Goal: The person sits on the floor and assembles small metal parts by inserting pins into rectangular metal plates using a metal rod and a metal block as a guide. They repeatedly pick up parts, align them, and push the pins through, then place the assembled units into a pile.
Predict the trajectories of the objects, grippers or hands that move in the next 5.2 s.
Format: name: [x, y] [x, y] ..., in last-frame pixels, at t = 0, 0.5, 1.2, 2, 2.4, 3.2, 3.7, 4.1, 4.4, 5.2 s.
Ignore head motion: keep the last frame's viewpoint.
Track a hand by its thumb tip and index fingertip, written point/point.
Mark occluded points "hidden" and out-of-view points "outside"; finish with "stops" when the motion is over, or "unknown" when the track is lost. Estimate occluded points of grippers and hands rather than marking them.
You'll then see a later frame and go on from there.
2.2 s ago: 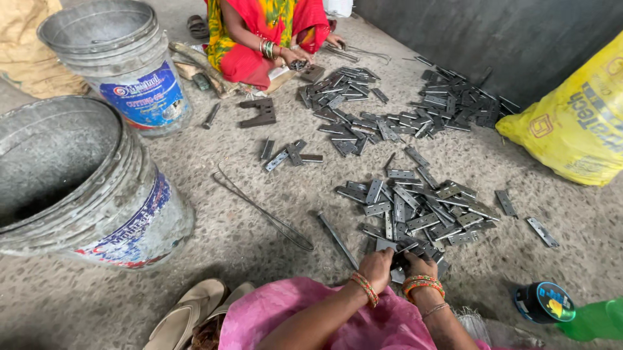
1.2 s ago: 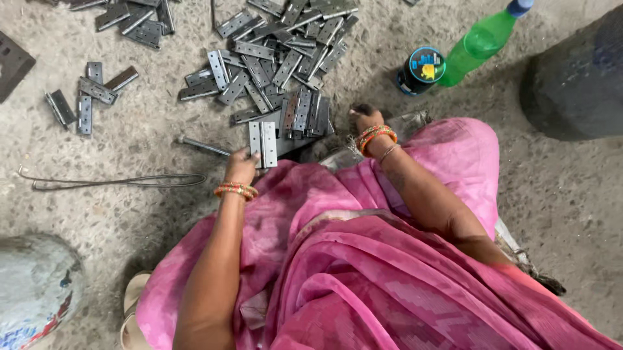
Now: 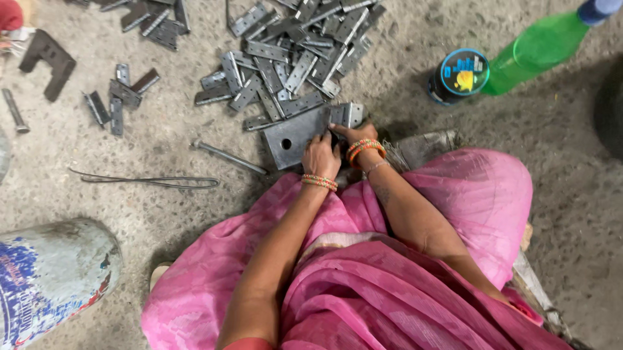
long steel bolt: [231, 158] [231, 158] [231, 158] [231, 158] [219, 151] [310, 138] [316, 139] [294, 134] [289, 134] [266, 130]
stack of metal hinges: [343, 119] [342, 110] [317, 119] [329, 113] [326, 115] [317, 127] [317, 127] [324, 125] [322, 124] [329, 107]
left hand: [335, 143]/[329, 133] [340, 115]/[320, 110] [315, 126]/[297, 103] [278, 132]/[268, 112] [258, 149]/[240, 154] [303, 165]/[293, 152] [313, 170]/[304, 156] [299, 165]/[290, 155] [297, 164]/[288, 155] [296, 145]/[287, 135]
right hand: [330, 123]/[356, 126] [330, 110]/[348, 100] [306, 127]/[312, 103] [319, 127]/[320, 102] [315, 127]/[316, 101] [313, 140]/[314, 116] [313, 139]/[314, 117] [314, 139]/[315, 116] [315, 138]/[315, 118] [320, 122]/[321, 99]

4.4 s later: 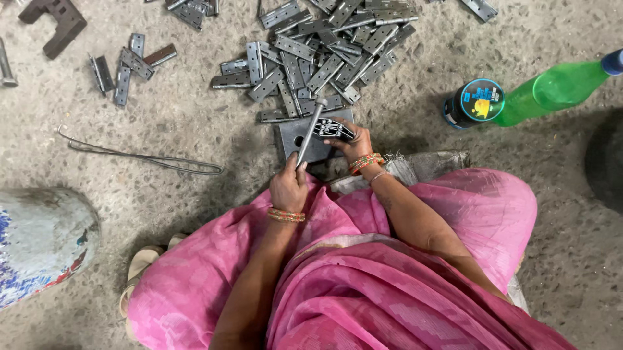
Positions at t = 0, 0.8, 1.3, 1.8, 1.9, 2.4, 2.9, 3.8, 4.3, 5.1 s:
long steel bolt: [309, 134] [286, 127] [231, 122] [219, 135] stops
stack of metal hinges: [333, 129] [342, 115] [348, 118] [352, 128] [353, 130] [355, 131] [351, 129] [342, 122] [343, 120] [374, 110]
left hand: [305, 165]/[296, 155] [307, 145]/[299, 135] [266, 135]/[265, 133] [282, 137]/[267, 137] [285, 136]/[272, 132] [297, 139]/[287, 134] [302, 139]/[296, 135] [288, 132]/[281, 125] [165, 35]/[132, 16] [152, 147]/[151, 101]
right hand: [324, 142]/[327, 123] [332, 127]/[336, 105] [339, 127]/[343, 103] [349, 138]/[341, 113] [351, 140]/[343, 117] [353, 143]/[344, 120] [350, 142]/[342, 120] [340, 131]/[335, 107] [339, 132]/[337, 109] [361, 119]/[366, 96]

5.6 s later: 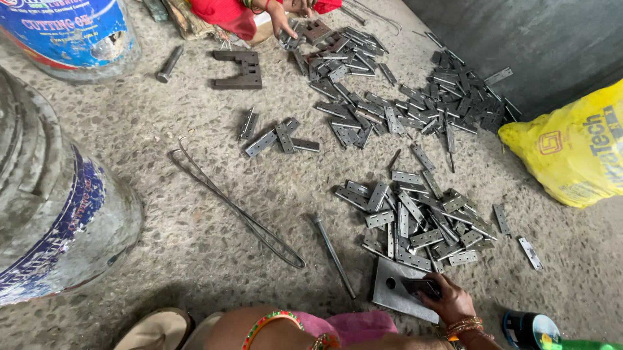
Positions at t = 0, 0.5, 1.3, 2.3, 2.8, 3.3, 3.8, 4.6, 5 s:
stack of metal hinges: [423, 287] [419, 289] [417, 293] [420, 300] [419, 295] [421, 300] [419, 305] stops
right hand: [420, 295]/[428, 278] [417, 297]/[425, 281] [415, 301]/[421, 283] [416, 304]/[423, 287] [411, 293]/[419, 281] [420, 307]/[425, 289] [419, 311]/[426, 296] [418, 309]/[425, 290] [419, 311]/[427, 295]

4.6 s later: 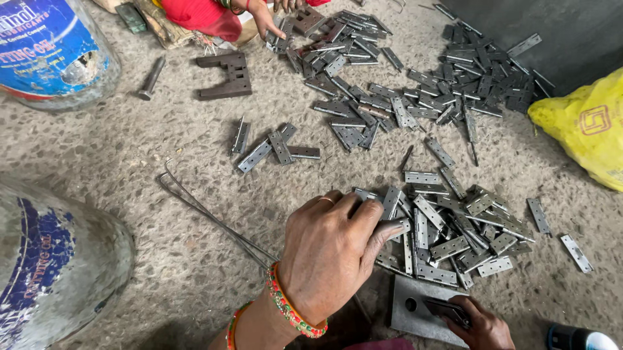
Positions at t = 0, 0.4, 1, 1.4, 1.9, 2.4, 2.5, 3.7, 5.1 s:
stack of metal hinges: [447, 311] [448, 315] [441, 321] [447, 308] [450, 313] [440, 301] [441, 301] [435, 287] [473, 313]
left hand: [397, 231]/[371, 217] [326, 166]/[305, 129] [376, 242]/[375, 225] [338, 157]/[325, 130] [330, 161]/[331, 155] [383, 221]/[372, 214] [385, 221]/[373, 215] outside/[452, 315] [347, 273]/[346, 275]
right hand: [445, 318]/[451, 297] [446, 321]/[454, 303] [444, 333]/[449, 316] [443, 309]/[449, 292] [444, 310]/[450, 295] [440, 290]/[438, 283] [440, 291]/[440, 282] [423, 293]/[432, 264] [507, 305]/[484, 303]

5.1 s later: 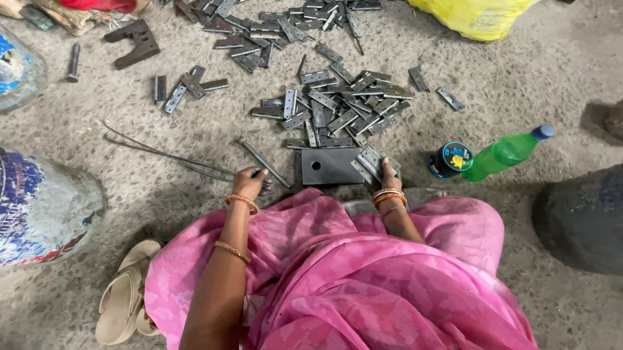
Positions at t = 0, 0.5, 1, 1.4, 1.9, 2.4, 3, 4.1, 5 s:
stack of metal hinges: [372, 166] [564, 175] hidden hidden hidden hidden hidden hidden hidden
left hand: [269, 165]/[271, 169] [266, 177]/[267, 180] [270, 186]/[264, 183] [283, 203]/[279, 200] [300, 204]/[302, 198] [349, 203]/[352, 198] [330, 231]/[329, 218] [313, 193]/[307, 191] [302, 160]/[293, 152]
right hand: [388, 149]/[382, 158] [599, 186]/[588, 172] unknown

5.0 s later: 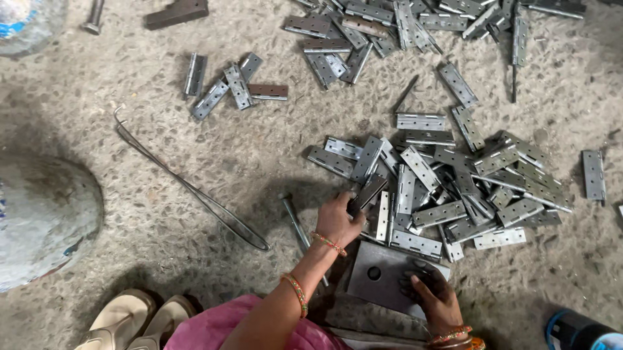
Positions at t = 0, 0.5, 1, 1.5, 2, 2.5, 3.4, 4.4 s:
single metal hinge: [368, 194] [417, 245] [427, 269] [412, 259] [430, 260] [426, 262] [434, 269] [474, 249]
left hand: [361, 212]/[353, 196] [405, 272]/[397, 254] [412, 294]/[402, 278] [410, 285]/[400, 267] [414, 284]/[403, 272] [416, 289]/[405, 270] [418, 299]/[411, 273] [333, 223]/[315, 213]
right hand: [416, 278]/[415, 264] [441, 269]/[443, 259] [450, 272]/[452, 265] [446, 260]/[451, 250] [447, 262]/[451, 250] [434, 251]/[432, 245] [439, 267]/[428, 270] [460, 240]/[476, 238]

